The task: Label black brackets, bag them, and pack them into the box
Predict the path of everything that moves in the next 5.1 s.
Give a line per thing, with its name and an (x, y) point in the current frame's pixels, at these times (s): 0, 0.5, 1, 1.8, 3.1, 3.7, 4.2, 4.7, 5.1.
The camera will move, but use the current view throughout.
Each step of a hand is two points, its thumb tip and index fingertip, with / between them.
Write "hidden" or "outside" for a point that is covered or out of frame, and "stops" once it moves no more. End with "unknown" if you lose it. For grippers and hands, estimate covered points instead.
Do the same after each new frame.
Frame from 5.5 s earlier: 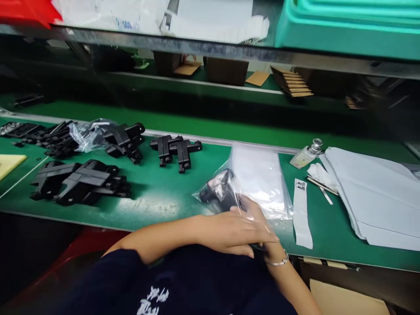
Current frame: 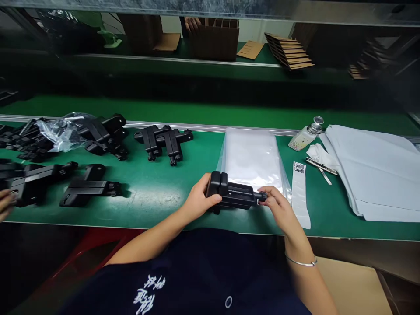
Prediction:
black bracket: (233, 193) (237, 195) (235, 202) (225, 196) (225, 191) (225, 188) (226, 187) (222, 182) (218, 179)
left hand: (223, 194)/(221, 180) (220, 207)/(222, 182) (225, 218)/(226, 190) (214, 196)/(213, 180) (209, 178)/(215, 173) (209, 172)/(217, 171) (207, 174)/(216, 172) unknown
right hand: (263, 198)/(258, 193) (252, 208)/(256, 190) (249, 208)/(251, 186) (259, 196)/(254, 200) (248, 195)/(248, 197) (250, 191)/(249, 184) (252, 187)/(249, 188) (229, 200)/(229, 193) (219, 206)/(220, 198)

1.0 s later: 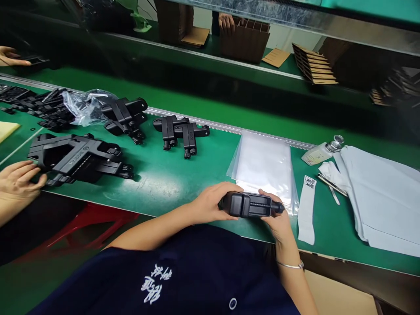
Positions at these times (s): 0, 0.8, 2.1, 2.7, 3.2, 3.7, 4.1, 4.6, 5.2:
black bracket: (249, 206) (238, 197) (237, 192) (240, 190) (242, 189) (238, 183) (234, 179) (255, 197) (261, 198)
left hand: (240, 220)/(242, 193) (232, 196)/(228, 180) (227, 177)/(230, 174) (228, 171)/(231, 172) (227, 173)/(231, 172) unknown
right hand: (261, 214)/(263, 192) (273, 204)/(265, 207) (260, 201)/(258, 202) (263, 197)/(261, 190) (265, 194)/(261, 194) (243, 202)/(241, 196) (232, 207)/(232, 199) (267, 193)/(253, 186) (268, 211)/(269, 189)

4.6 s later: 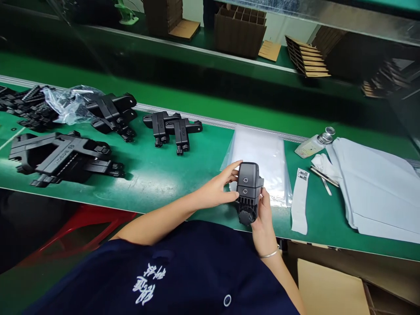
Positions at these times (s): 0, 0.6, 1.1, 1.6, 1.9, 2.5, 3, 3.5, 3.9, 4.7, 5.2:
black bracket: (248, 191) (253, 191) (240, 191) (221, 195) (214, 183) (224, 179) (216, 178) stops
white label backing strip: (300, 201) (300, 201) (300, 201) (300, 201) (300, 201) (294, 202) (292, 204) (293, 214) (265, 217) (255, 208) (276, 210)
small printed label: (303, 177) (303, 177) (303, 177) (303, 177) (303, 177) (301, 178) (299, 179) (291, 187) (271, 191) hidden hidden
metal tweezers: (324, 177) (324, 177) (324, 177) (324, 177) (324, 177) (324, 177) (324, 177) (324, 177) (324, 177) (324, 177) (333, 202)
left hand: (240, 197)/(245, 162) (231, 202)/(236, 161) (221, 173)/(231, 183) (223, 168)/(235, 176) (213, 162)/(215, 162) (227, 169)/(226, 161) (276, 197)/(278, 194) (277, 192)/(277, 181) (282, 193)/(268, 194) (259, 178)/(251, 184) (286, 180)/(279, 184)
right hand: (260, 186)/(247, 180) (260, 203)/(262, 182) (263, 198)/(260, 187) (228, 211)/(241, 199) (274, 196)/(278, 182) (300, 183)/(302, 183) (309, 176)/(305, 178) (302, 183)/(301, 188) (278, 196)/(274, 200) (286, 202)/(285, 199) (313, 202)/(321, 192)

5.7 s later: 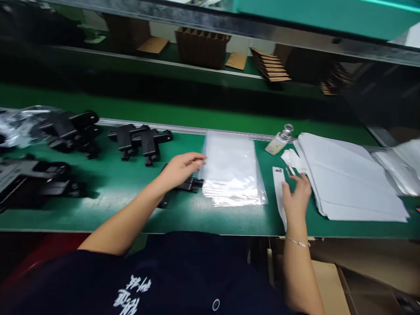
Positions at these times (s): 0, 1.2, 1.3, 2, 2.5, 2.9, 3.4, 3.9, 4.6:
black bracket: (181, 184) (163, 191) (163, 191) (163, 192) (165, 191) (169, 191) (169, 191) (165, 192) (242, 197)
left hand: (202, 164)/(207, 161) (173, 190)/(180, 177) (173, 190)/(180, 177) (173, 190)/(180, 177) (175, 206)/(184, 200) (183, 208)/(191, 197) (177, 211)/(184, 198) (149, 190)/(159, 183) (223, 169)/(222, 170)
right hand: (283, 183)/(287, 178) (190, 188)/(192, 193) (191, 188)/(192, 193) (190, 187)/(192, 194) (191, 188)/(192, 193) (197, 192)/(196, 179) (195, 193)/(193, 181) (187, 199)/(188, 183) (249, 208)/(259, 193)

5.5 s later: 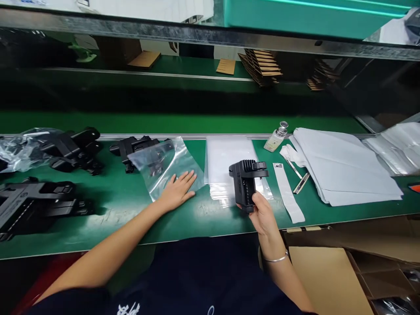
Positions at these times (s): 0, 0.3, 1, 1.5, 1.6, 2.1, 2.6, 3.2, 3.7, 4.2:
black bracket: (246, 182) (241, 186) (212, 196) (191, 206) (198, 195) (203, 179) (208, 191) (197, 192) (206, 204) (365, 289)
small printed label: hidden hidden (216, 200) (195, 204) (203, 194) hidden hidden hidden hidden (357, 293)
clear plastic bag: (167, 168) (173, 177) (177, 166) (174, 171) (170, 174) (186, 177) (214, 199) (201, 186) (207, 197) (372, 293)
left hand: (195, 193)/(198, 178) (198, 206)/(201, 186) (179, 186)/(179, 186) (176, 189)/(176, 195) (178, 193)/(177, 199) (203, 196)/(202, 200) (214, 205)/(220, 199) (193, 197)/(192, 170) (201, 210)/(202, 191) (234, 205)/(243, 191)
right hand: (253, 193)/(245, 192) (249, 195)/(241, 192) (220, 208)/(226, 194) (202, 210)/(204, 200) (204, 202)/(208, 193) (208, 193)/(212, 184) (213, 197)/(211, 189) (227, 202)/(234, 168) (208, 177)/(205, 174) outside

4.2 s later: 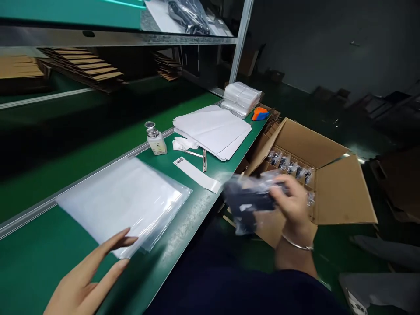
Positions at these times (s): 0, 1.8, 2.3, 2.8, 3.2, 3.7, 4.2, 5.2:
black bracket: hidden hidden hidden outside (86, 295) (75, 292) (80, 287) (95, 282)

